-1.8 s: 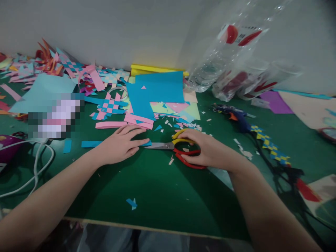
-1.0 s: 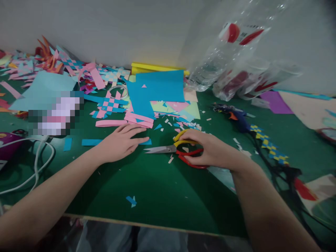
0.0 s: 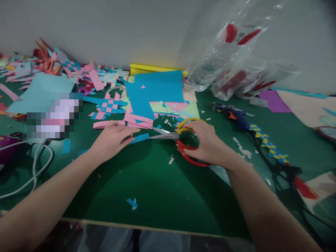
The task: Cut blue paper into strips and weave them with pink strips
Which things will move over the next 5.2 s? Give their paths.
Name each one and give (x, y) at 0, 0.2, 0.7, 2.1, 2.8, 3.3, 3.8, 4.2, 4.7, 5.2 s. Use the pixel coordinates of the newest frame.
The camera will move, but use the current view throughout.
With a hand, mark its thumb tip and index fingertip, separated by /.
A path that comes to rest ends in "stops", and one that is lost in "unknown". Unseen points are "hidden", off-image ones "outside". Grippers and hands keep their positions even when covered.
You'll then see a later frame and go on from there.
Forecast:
scissors with red and yellow handles: (177, 136) (176, 140) (172, 147) (171, 148) (171, 147) (171, 148) (176, 144) (200, 119) (176, 133) (173, 140)
long folded blue paper strip: (136, 139) (137, 139) (139, 142) (141, 146) (144, 148) (144, 148) (142, 145) (132, 143) (133, 137) (137, 138)
left hand: (134, 136)/(139, 131) (134, 136)/(140, 131) (136, 138)/(143, 134) (132, 144)/(146, 144) (137, 148)/(147, 147) (137, 147)/(147, 148) (137, 146)/(146, 141) (133, 146)/(139, 136) (128, 136)/(135, 129) (132, 137)/(138, 130)
right hand: (181, 146)/(180, 130) (179, 150)/(176, 133) (176, 156)/(171, 140) (178, 157)/(171, 142) (177, 155)/(170, 142) (178, 154)/(170, 144) (183, 149)/(176, 137) (194, 126)/(200, 116) (179, 143)/(180, 129) (176, 150)/(175, 135)

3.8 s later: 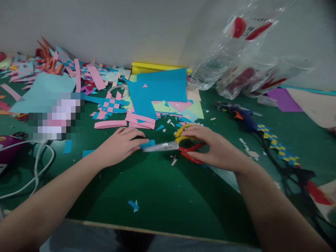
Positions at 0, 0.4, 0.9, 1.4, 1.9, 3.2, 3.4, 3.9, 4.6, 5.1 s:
scissors with red and yellow handles: (178, 145) (205, 119) (179, 134) (175, 140) (172, 143) (174, 146) (173, 147) (171, 147) (170, 148) (176, 145)
long folded blue paper strip: (144, 145) (134, 144) (134, 137) (138, 138) (144, 140) (147, 145) (148, 144) (145, 145) (147, 145) (150, 142)
left hand: (139, 146)/(148, 142) (135, 147)/(140, 137) (130, 136)/(137, 129) (134, 137)/(140, 130) (139, 138)/(146, 134) (134, 144)/(149, 144) (134, 145)/(149, 144) (131, 142)/(148, 144) (131, 142)/(147, 144) (136, 143)/(144, 144)
right hand: (186, 150)/(178, 138) (198, 126)/(205, 116) (182, 143)/(183, 129) (179, 151)/(178, 135) (177, 153)/(173, 138) (180, 154)/(173, 139) (181, 155)/(174, 140) (178, 156)/(171, 141) (177, 156)/(169, 142) (184, 152)/(176, 141)

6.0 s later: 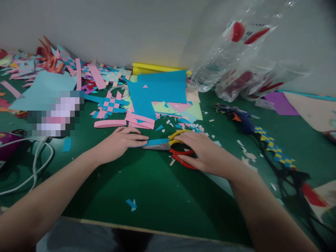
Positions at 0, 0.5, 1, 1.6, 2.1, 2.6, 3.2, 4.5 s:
scissors with red and yellow handles: (170, 147) (171, 148) (171, 147) (171, 151) (183, 135) (195, 129) (172, 144) (174, 147)
long folded blue paper strip: (151, 143) (151, 143) (151, 140) (152, 140) (146, 139) (147, 137) (152, 138) (158, 142)
left hand: (127, 140)/(148, 145) (127, 141)/(147, 144) (128, 142)/(148, 140) (126, 142)/(148, 140) (137, 142)/(140, 136) (135, 138)/(133, 140) (137, 137)/(136, 140) (141, 149)/(140, 144)
right hand: (177, 155)/(171, 144) (178, 157)/(173, 144) (177, 158)/(174, 145) (178, 158)/(172, 146) (184, 148)/(185, 130) (194, 142)/(200, 124) (177, 155)/(175, 138) (181, 156)/(178, 144)

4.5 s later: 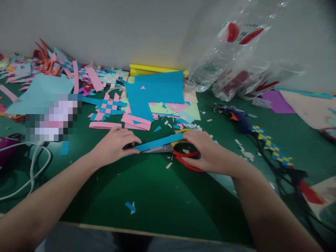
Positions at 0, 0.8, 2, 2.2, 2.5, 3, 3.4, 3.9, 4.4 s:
left hand: (139, 151)/(139, 146) (137, 148)/(139, 148) (136, 146)/(142, 142) (137, 145)/(142, 142) (136, 145)/(144, 142) (132, 144)/(144, 143) (132, 142)/(144, 139) (128, 140)/(143, 139) (131, 140)/(142, 138)
right hand: (179, 157)/(176, 145) (180, 156)/(176, 142) (181, 155)/(176, 141) (177, 155)/(173, 141) (177, 154)/(171, 140) (179, 153)/(172, 140) (179, 155)/(174, 142) (174, 156)/(169, 142) (175, 155)/(172, 145)

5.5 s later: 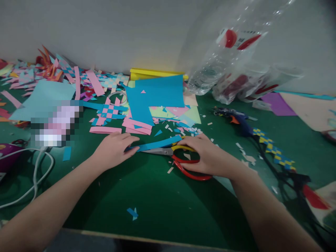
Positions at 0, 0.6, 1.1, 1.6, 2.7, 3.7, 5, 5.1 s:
scissors with red and yellow handles: (172, 152) (172, 152) (172, 152) (170, 151) (171, 153) (184, 146) (171, 153) (171, 152)
long folded blue paper strip: (155, 145) (151, 144) (153, 143) (152, 146) (154, 144) (151, 139) (155, 146) (154, 145)
left hand: (137, 146)/(137, 141) (136, 152)/(130, 147) (138, 150)/(136, 145) (137, 145)/(140, 142) (134, 148)/(142, 148) (133, 145)/(138, 144) (128, 147)/(145, 150) (128, 148)/(145, 150)
right hand: (179, 162)/(175, 150) (179, 162)/(175, 150) (179, 163)/(173, 149) (177, 162)/(171, 145) (179, 164)/(174, 148) (191, 158)/(185, 144) (178, 163)/(171, 148) (179, 163)/(172, 148)

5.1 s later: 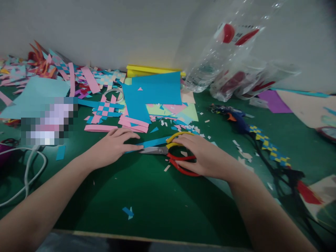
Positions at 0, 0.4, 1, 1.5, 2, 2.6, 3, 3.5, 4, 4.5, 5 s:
long folded blue paper strip: (150, 143) (153, 141) (154, 141) (150, 144) (150, 144) (151, 142) (153, 136) (155, 135) (154, 138) (151, 141) (150, 141)
left hand: (124, 146)/(142, 148) (131, 149)/(146, 146) (132, 149)/(144, 144) (127, 146)/(143, 144) (127, 146)/(144, 144) (128, 146)/(144, 143) (132, 142)/(140, 140) (134, 147)/(143, 142) (130, 146)/(144, 142) (125, 145)/(144, 143) (125, 145)/(144, 143)

